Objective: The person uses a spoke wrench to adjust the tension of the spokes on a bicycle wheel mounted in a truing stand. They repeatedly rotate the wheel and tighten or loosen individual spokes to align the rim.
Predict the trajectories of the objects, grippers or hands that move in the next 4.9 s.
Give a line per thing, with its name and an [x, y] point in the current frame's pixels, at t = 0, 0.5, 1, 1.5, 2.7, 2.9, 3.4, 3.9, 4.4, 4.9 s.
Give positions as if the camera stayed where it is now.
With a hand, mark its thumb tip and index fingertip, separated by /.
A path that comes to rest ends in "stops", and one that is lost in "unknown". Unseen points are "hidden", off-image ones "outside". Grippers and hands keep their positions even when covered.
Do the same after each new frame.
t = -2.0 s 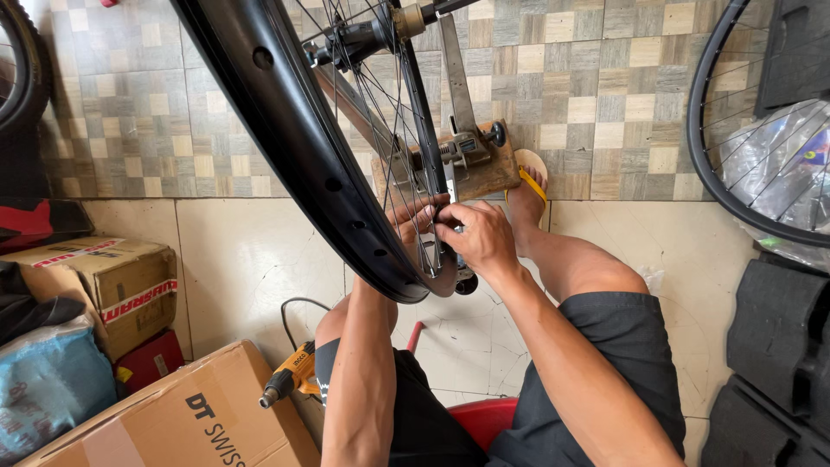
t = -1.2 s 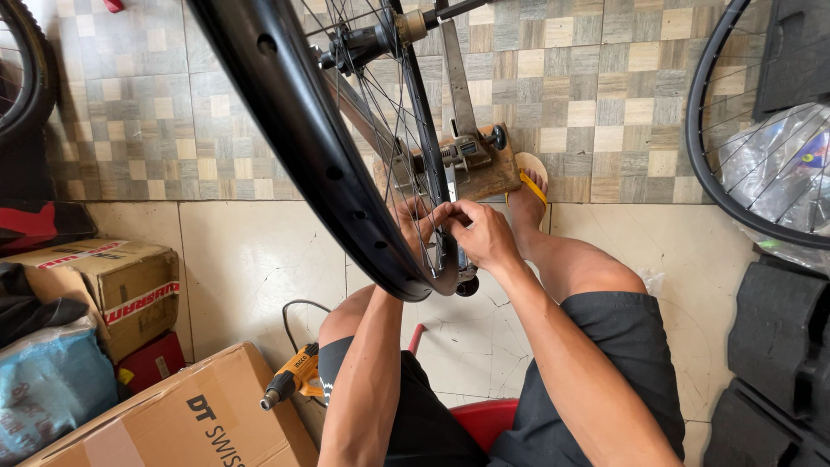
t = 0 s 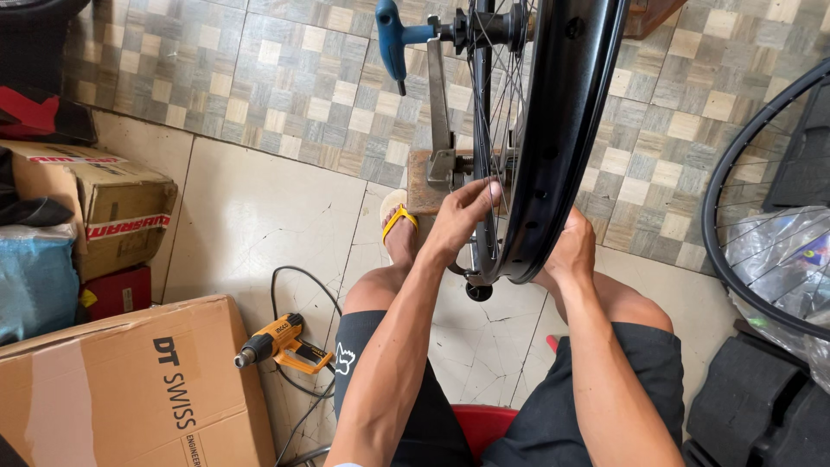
black bicycle wheel without tire: [499, 31] [517, 33] [525, 67] [572, 128] [582, 138] [576, 112] [579, 127] [580, 118] [581, 121] [565, 99]
small black spoke wrench: [548, 215] [551, 215] [608, 293] [587, 327] [586, 328] [587, 327] [586, 328] [586, 331] [584, 328] [580, 326]
left hand: [497, 190]/[492, 181] [497, 202]/[500, 185] [476, 166]/[469, 136] [553, 203]/[531, 160] [540, 242]/[520, 204] [529, 246]/[518, 219] [530, 242]/[515, 212] [539, 248]/[515, 205] [534, 273]/[518, 242] [520, 268]/[506, 244]
right hand: [536, 218]/[540, 211] [553, 222]/[561, 218] [610, 306]/[619, 297] [588, 341]/[597, 329] [587, 341]/[594, 328] [587, 341]/[594, 329] [587, 340]/[594, 328] [587, 345]/[594, 332] [585, 343]/[593, 330] [582, 341]/[595, 325]

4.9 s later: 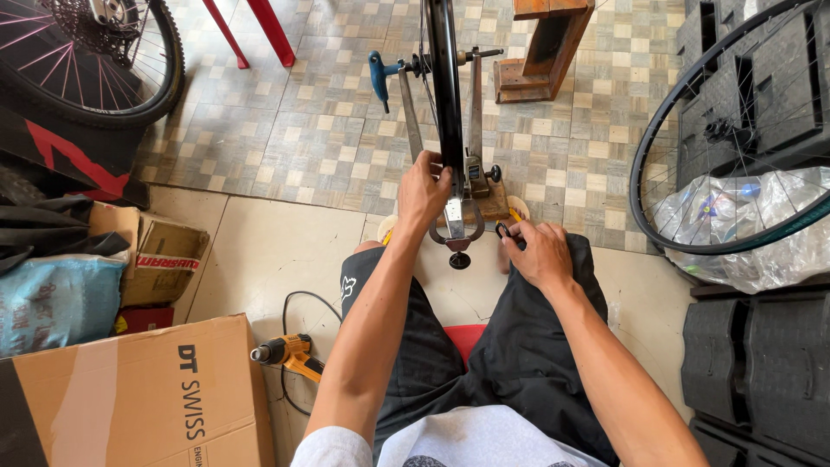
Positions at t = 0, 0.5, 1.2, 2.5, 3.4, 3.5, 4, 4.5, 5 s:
left hand: [447, 168]/[438, 160] [444, 151]/[435, 149] [445, 164]/[437, 158] [443, 173]/[436, 166] [444, 143]/[434, 135] [444, 135]/[435, 128] [445, 160]/[435, 154] [443, 148]/[434, 141] [442, 161]/[436, 156]

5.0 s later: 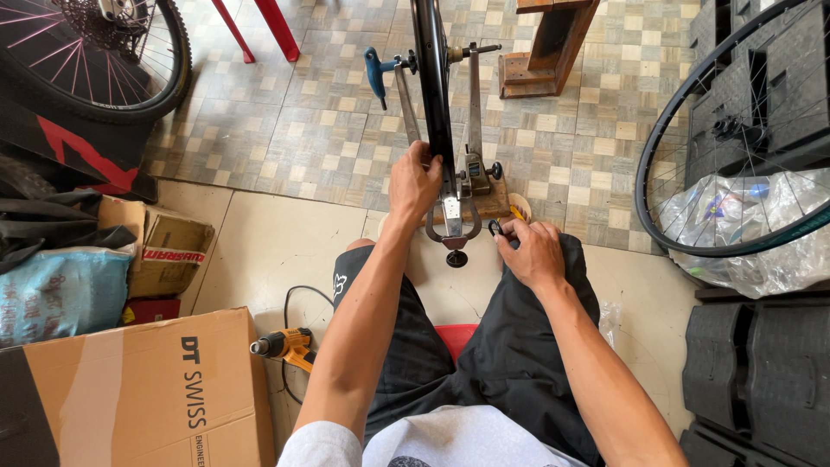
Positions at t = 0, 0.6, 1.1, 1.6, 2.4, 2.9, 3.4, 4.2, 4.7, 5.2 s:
black bicycle wheel without tire: [431, 58] [430, 60] [429, 61] [431, 72] [433, 82] [447, 92] [459, 90] [455, 92] [463, 93] [426, 102]
small black spoke wrench: [497, 230] [496, 229] [495, 228] [483, 190] [461, 195] hidden hidden hidden hidden [455, 209]
left hand: [437, 157]/[431, 152] [432, 123]/[428, 122] [432, 122]/[428, 123] [415, 163]/[419, 163] [449, 181]/[436, 188] [451, 197]/[450, 196] [458, 189]/[456, 194] [466, 197]/[446, 209] [460, 197]/[446, 212] [440, 200]/[445, 203]
right hand: [497, 237]/[505, 232] [498, 237]/[505, 234] [497, 237]/[504, 233] [484, 197]/[492, 199] [461, 198]/[465, 202] [461, 203]/[466, 202] [456, 202]/[463, 205] [478, 199]/[474, 204] [465, 202]/[471, 191] [452, 208]/[447, 215]

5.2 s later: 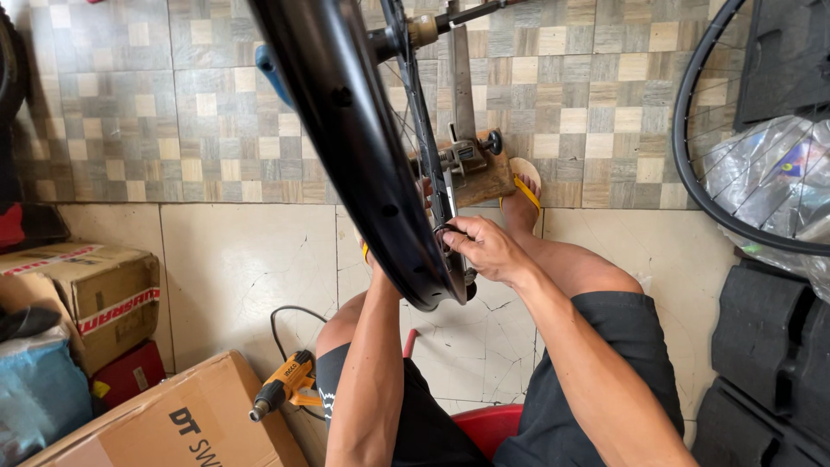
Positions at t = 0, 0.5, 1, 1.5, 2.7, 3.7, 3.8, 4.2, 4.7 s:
black bicycle wheel without tire: [363, 51] [377, 44] [377, 45] [378, 44] [374, 42] [373, 40] [371, 41] [366, 24] [397, 124]
small black spoke wrench: [446, 233] [459, 205] [448, 216] [456, 218] [437, 220] [510, 191] [520, 199] [552, 258] [585, 314]
left hand: [419, 203]/[425, 198] [436, 197]/[434, 183] [442, 204]/[439, 196] [453, 211]/[439, 219] [419, 189]/[430, 189] [447, 194]/[443, 183] [446, 192]/[443, 182] [410, 187]/[416, 169] [375, 275]/[380, 201]
right hand: [442, 236]/[435, 242] [463, 204]/[461, 197] [453, 216]/[441, 208] [454, 225]/[448, 200] [441, 223]/[445, 216] [514, 188]/[517, 184] [525, 197]/[528, 193] [554, 261]/[559, 250] [582, 316]/[580, 291]

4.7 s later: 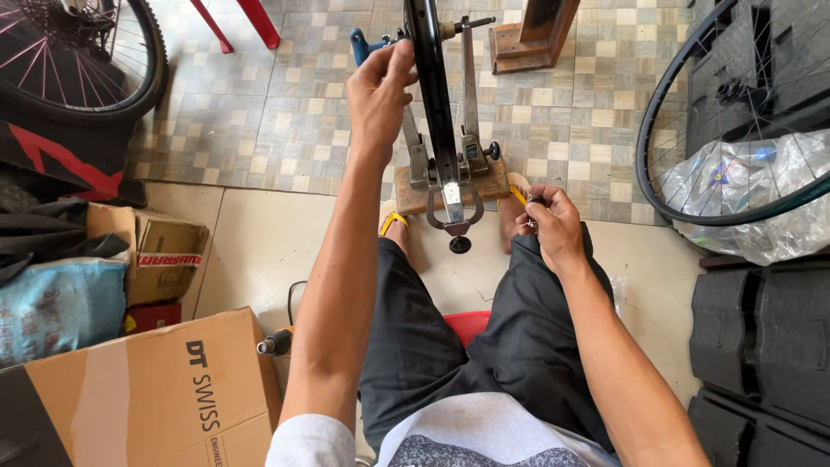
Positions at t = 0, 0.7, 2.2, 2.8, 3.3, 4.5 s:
left hand: [406, 52]/[412, 51] [433, 113]/[430, 110] [443, 162]/[434, 152] [434, 128]/[428, 123] [442, 171]/[434, 163] [435, 133]/[428, 131]
right hand: [531, 204]/[530, 191] [521, 207]/[519, 200] [517, 211]/[516, 202] stops

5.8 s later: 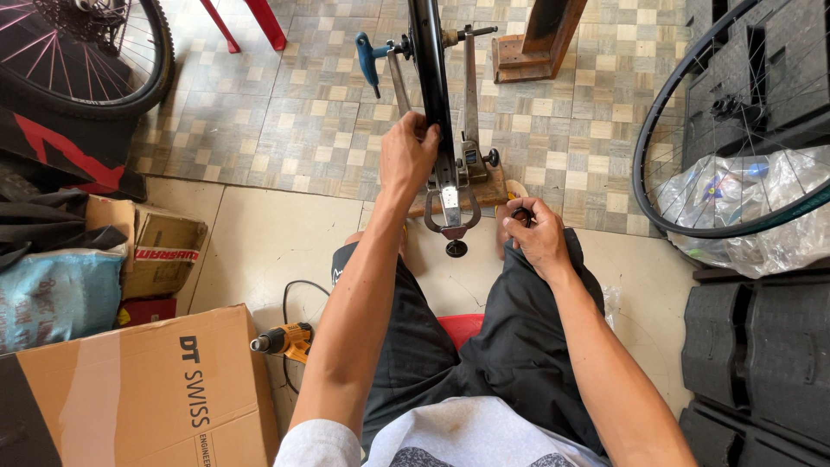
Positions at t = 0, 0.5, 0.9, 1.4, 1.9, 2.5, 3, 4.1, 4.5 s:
black bicycle wheel without tire: [427, 44] [428, 43] [429, 43] [429, 44] [427, 49] [423, 53] [416, 72] [421, 70] [424, 71]
small black spoke wrench: [521, 215] [522, 216] [523, 216] [522, 214] [523, 218] [491, 176] [455, 179] [452, 180] [445, 181]
left hand: [434, 126]/[427, 127] [440, 168]/[434, 164] [436, 170]/[434, 165] [433, 131]/[427, 132] [431, 127]/[424, 130] [406, 160]/[410, 157] [438, 180]/[439, 183] [448, 177]/[439, 186] [435, 167]/[437, 183]
right hand: [505, 221]/[508, 208] [507, 220]/[508, 208] [508, 220]/[509, 208] [506, 220]/[509, 209] [507, 224]/[514, 203] [491, 169]/[484, 170] [454, 180]/[458, 183] [450, 180]/[450, 182] [449, 180]/[450, 183]

